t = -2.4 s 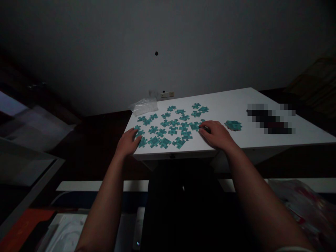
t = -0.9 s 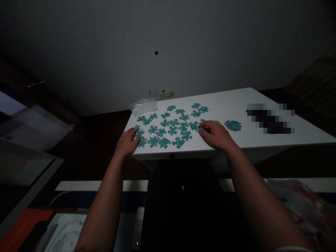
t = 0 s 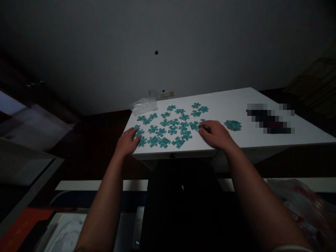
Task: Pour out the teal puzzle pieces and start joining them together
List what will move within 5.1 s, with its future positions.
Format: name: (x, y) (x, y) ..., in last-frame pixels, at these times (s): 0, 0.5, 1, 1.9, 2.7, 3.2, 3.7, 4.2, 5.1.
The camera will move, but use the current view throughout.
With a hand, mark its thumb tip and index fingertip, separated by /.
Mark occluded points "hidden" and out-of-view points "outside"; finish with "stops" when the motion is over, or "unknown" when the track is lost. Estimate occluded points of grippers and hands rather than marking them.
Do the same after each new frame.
left hand: (139, 136)/(138, 130) (140, 136)/(137, 130) (142, 136)/(138, 128) (138, 134)/(138, 128) (184, 138)/(178, 127) (184, 135)/(178, 126) (184, 135)/(177, 125) (182, 134)/(177, 126) (181, 135)/(178, 129)
right hand: (200, 129)/(197, 128) (200, 129)/(197, 128) (200, 130)/(196, 128) (199, 129)/(196, 128) (190, 130)/(190, 121) (192, 130)/(192, 121) (194, 129)/(193, 121) (195, 129)/(193, 122) (194, 132)/(191, 124)

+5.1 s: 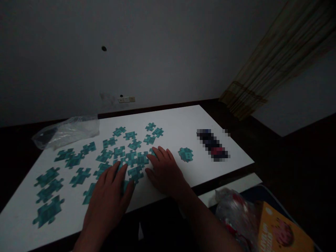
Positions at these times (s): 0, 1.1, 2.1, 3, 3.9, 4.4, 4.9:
small stack of teal puzzle pieces: (186, 154) (186, 154) (186, 154) (186, 154) (175, 158) (173, 160) (184, 156)
right hand: (147, 170)/(143, 157) (147, 169)/(147, 155) (153, 164)/(148, 160) (156, 162)/(152, 158) (171, 154)/(170, 152) (168, 156)/(171, 161) (181, 156)/(177, 156)

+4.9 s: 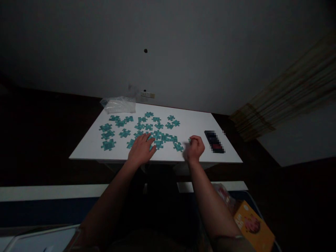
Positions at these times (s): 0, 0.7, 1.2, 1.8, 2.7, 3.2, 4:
right hand: (191, 139)/(188, 140) (190, 143)/(188, 140) (191, 143)/(191, 139) (193, 141)/(194, 138) (193, 142)/(193, 139) (190, 148)/(189, 139) (198, 141)/(196, 138)

